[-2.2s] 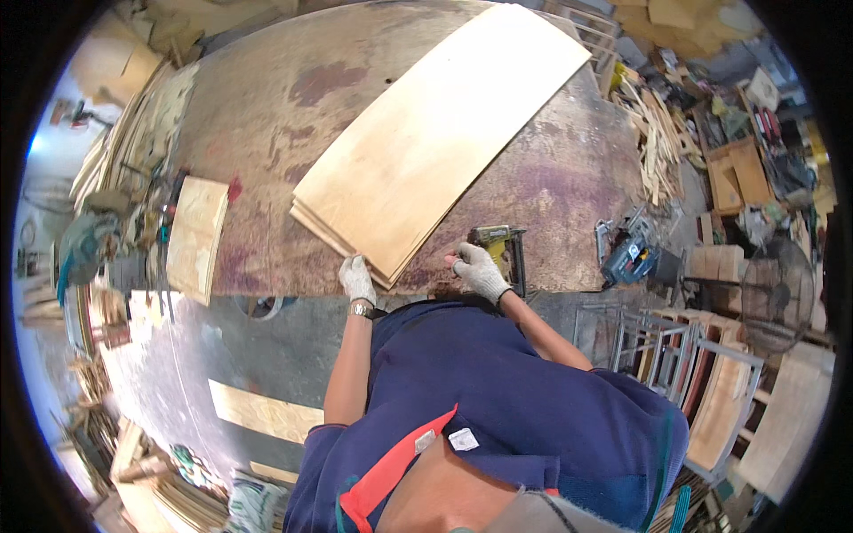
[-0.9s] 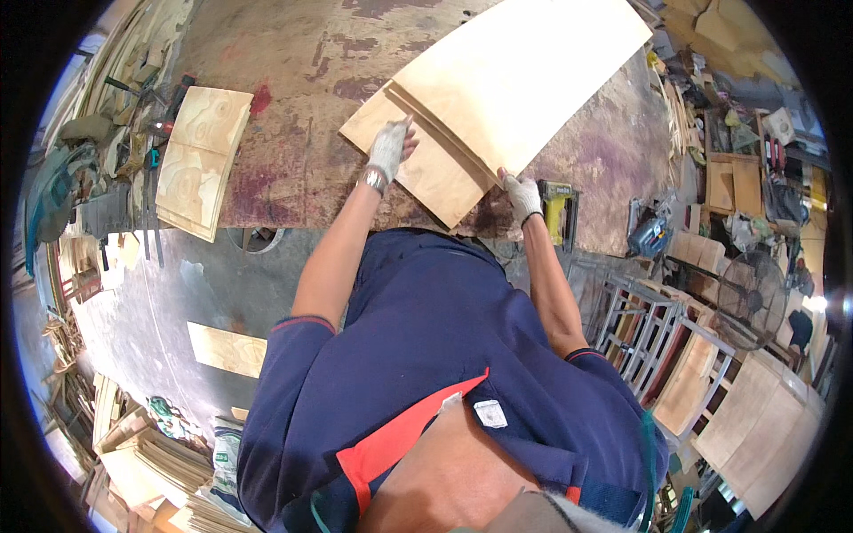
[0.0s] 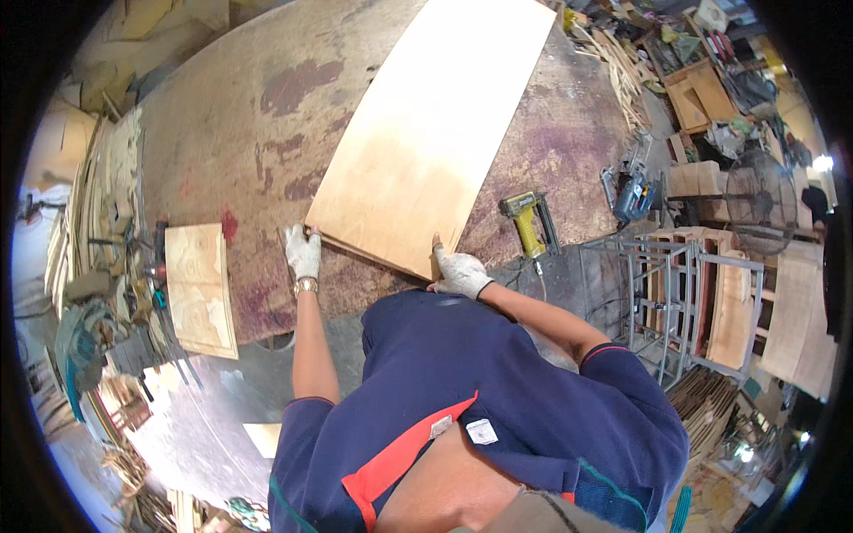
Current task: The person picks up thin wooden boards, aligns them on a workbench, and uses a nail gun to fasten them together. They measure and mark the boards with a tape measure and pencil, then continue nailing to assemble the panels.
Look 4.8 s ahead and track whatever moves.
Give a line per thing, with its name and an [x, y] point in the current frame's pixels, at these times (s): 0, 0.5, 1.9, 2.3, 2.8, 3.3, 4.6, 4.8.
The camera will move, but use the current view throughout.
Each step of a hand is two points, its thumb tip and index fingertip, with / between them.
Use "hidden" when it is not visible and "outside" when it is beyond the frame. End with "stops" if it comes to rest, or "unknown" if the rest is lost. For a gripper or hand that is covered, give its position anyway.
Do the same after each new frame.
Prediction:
long plywood sheet: [429, 140] [431, 121] [422, 146] stops
long seamed plywood panel stack: [367, 256] [382, 229] [382, 229] [382, 229] [382, 229] [382, 229] hidden hidden
short knotty plywood panel: [200, 288] [200, 288] [200, 283] [209, 255] [257, 234] [335, 237] [375, 248] [375, 248]
left hand: [316, 228]/[301, 223] [339, 189]/[318, 183] [223, 331]/[226, 348] [232, 292]/[248, 285] [300, 246]/[308, 242] [304, 279]/[297, 285] [309, 255]/[298, 255] [308, 251]/[295, 247]
right hand: [435, 289]/[441, 233] [455, 231]/[467, 197] [493, 194]/[484, 193] [493, 197]/[491, 191] [430, 211]/[424, 214] [405, 231]/[402, 242] [439, 257]/[454, 252] [440, 255]/[457, 249]

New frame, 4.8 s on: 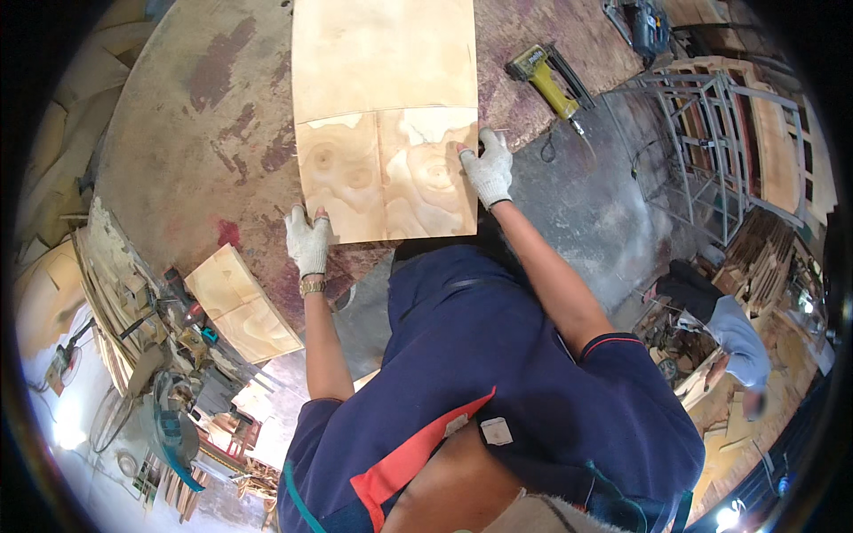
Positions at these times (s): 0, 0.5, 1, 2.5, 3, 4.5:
short knotty plywood panel: [386, 175] [392, 172] [385, 171] [399, 175] [404, 166] [400, 166]
yellow pneumatic nail gun: [549, 81] [549, 81] [549, 81] [539, 73] [513, 101] [469, 100]
left hand: [320, 210]/[305, 213] [310, 131]/[298, 122] [304, 133]/[294, 125] [396, 134]/[381, 109] stops
right hand: [462, 149]/[478, 136] [466, 124]/[476, 119] [463, 124]/[472, 118] [534, 88]/[552, 46] [517, 114]/[518, 95] [487, 113]/[483, 93]

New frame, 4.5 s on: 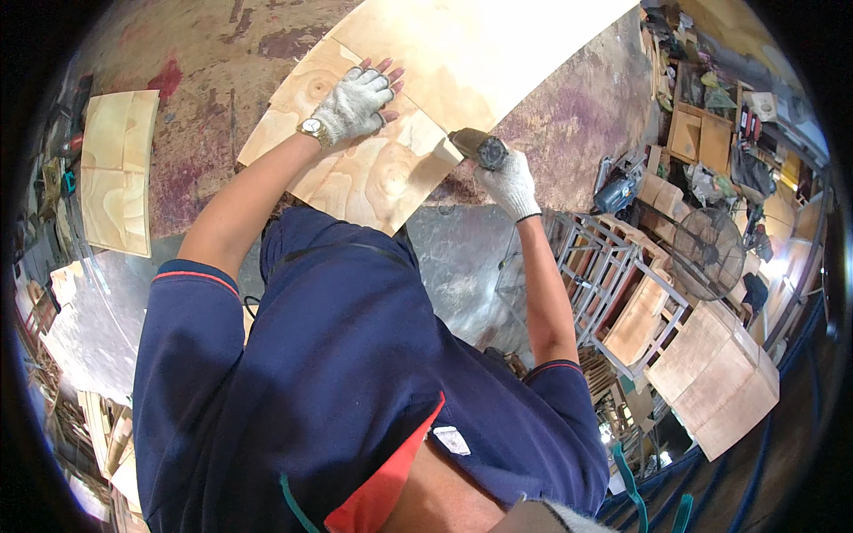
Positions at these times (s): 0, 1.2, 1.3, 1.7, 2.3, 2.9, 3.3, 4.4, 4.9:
short knotty plywood panel: [363, 144] [370, 145] [371, 145] [363, 130] stops
yellow pneumatic nail gun: [481, 151] [458, 116] [458, 114] [405, 41] [374, 28] [409, 55] [427, 71] [451, 95] [399, 51]
left hand: [390, 114]/[396, 86] [397, 107]/[400, 78] [392, 97]/[388, 72] [322, 66]/[299, 62] [328, 69]/[300, 62] [320, 61]/[298, 61] stops
right hand: [471, 164]/[479, 146] [453, 135]/[463, 127] [453, 133]/[461, 121] [388, 43]/[398, 43] [361, 32]/[366, 24] [402, 61]/[406, 56] [419, 79]/[424, 79] [445, 102]/[447, 93] [394, 57]/[396, 57]

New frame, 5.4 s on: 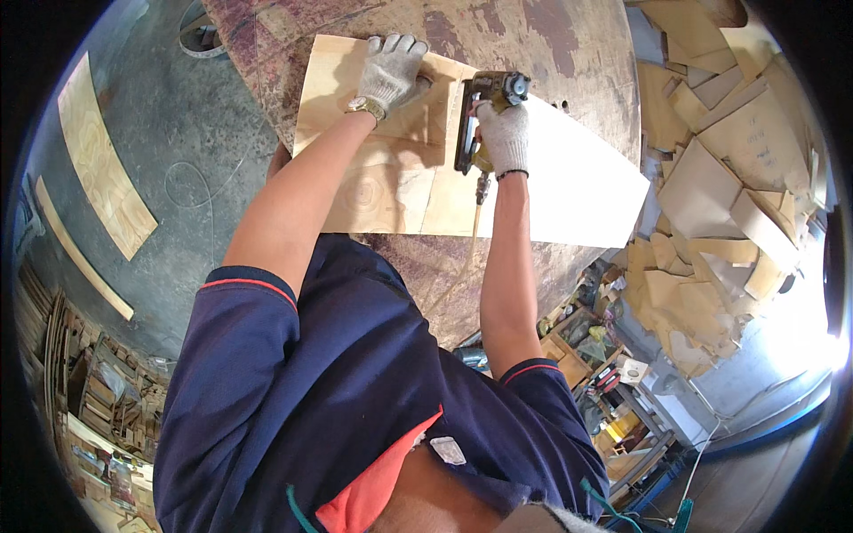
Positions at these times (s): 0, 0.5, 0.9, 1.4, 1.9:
yellow pneumatic nail gun: [489, 107] [479, 154] [449, 214] [450, 215] [448, 229]
right hand: [477, 103]/[476, 107] [468, 153]/[467, 155] [434, 220]/[442, 211] [439, 216]/[449, 208] [434, 235]/[444, 225]

